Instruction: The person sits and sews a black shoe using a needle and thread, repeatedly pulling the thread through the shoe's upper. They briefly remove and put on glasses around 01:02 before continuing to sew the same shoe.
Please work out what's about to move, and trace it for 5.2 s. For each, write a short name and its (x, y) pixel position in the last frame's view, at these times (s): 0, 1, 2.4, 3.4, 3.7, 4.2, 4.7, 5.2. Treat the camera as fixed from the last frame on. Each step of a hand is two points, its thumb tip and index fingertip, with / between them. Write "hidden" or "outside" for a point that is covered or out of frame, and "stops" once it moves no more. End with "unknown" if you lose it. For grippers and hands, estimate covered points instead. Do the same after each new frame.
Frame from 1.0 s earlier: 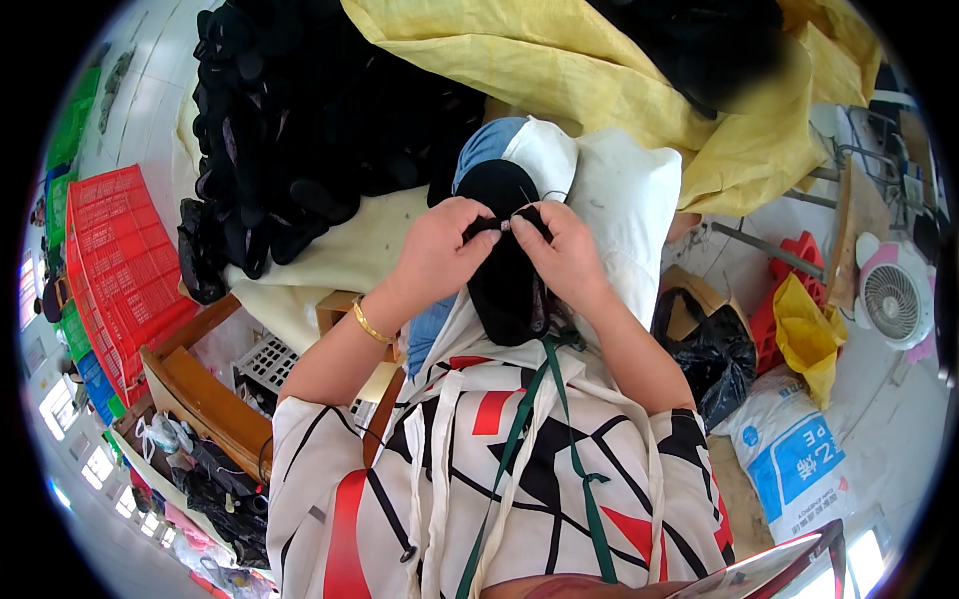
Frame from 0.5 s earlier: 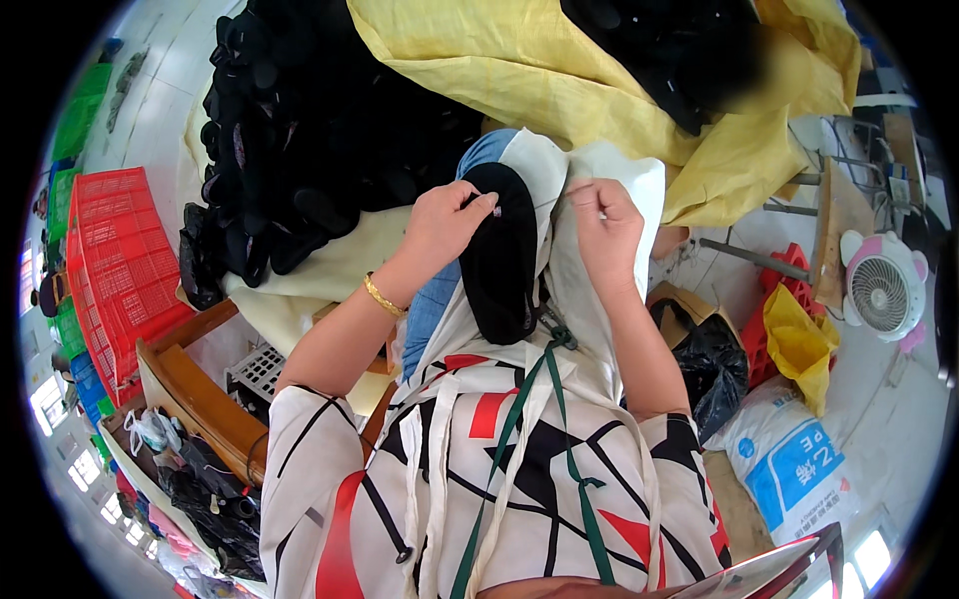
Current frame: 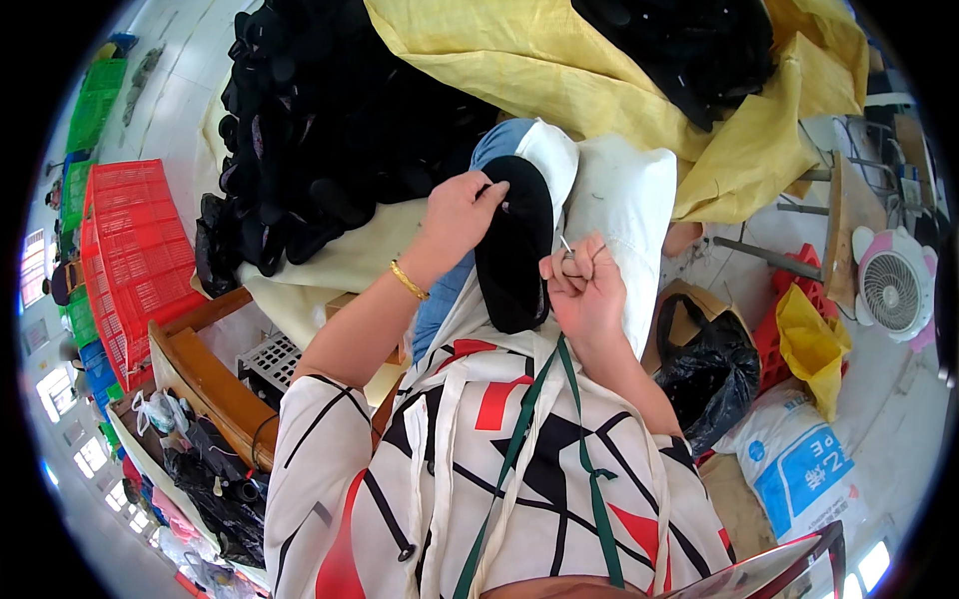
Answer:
sewing needle with black thread: (566, 246) (533, 232) (506, 209) (501, 187) (504, 187) (623, 194) (559, 183) (555, 158)
left hand: (503, 186)/(490, 196) (501, 188)/(477, 194) (498, 193)/(489, 206) (501, 188)/(500, 196) (501, 191)/(499, 199) (507, 191)/(497, 203) (506, 190)/(493, 201) (503, 216)/(516, 188)
right hand: (599, 227)/(591, 263) (539, 251)/(534, 254) (518, 223)/(522, 216) (520, 204)/(527, 194) (523, 190)/(525, 192) (644, 162)/(636, 173) (571, 200)/(569, 183) (571, 138)/(550, 155)

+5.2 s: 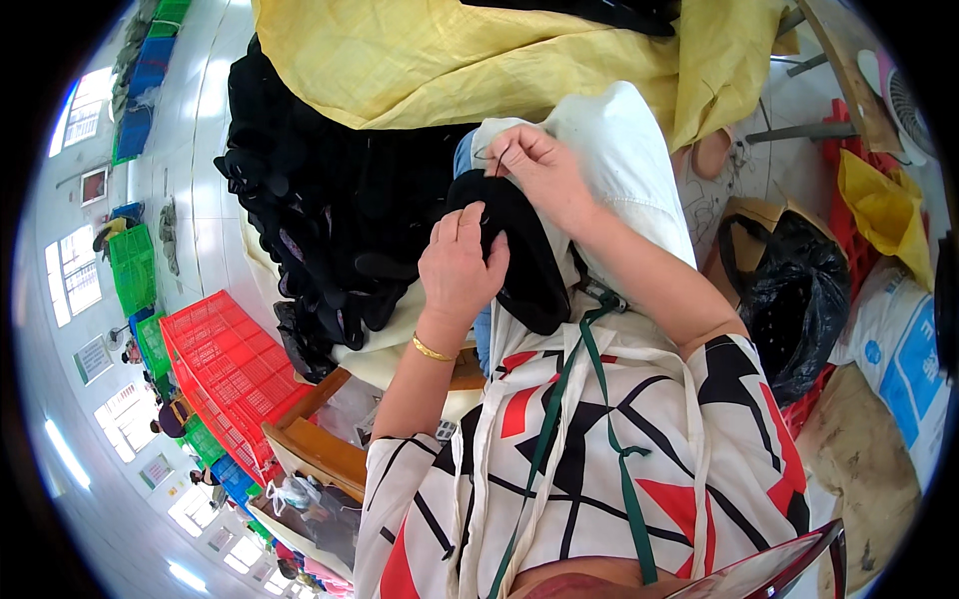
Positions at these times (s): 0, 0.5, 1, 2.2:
black cloth shoe: (518, 252) (504, 263) (544, 318) (543, 319)
sewing needle with black thread: (498, 162) (525, 211) (584, 269) (569, 260)
left hand: (490, 233)/(484, 204) (483, 226)/(493, 200) (554, 265)/(568, 248) (560, 271)/(554, 268)
right hand: (498, 136)/(493, 160) (544, 155)/(551, 187) (591, 259)/(588, 288) (587, 261)/(588, 259)

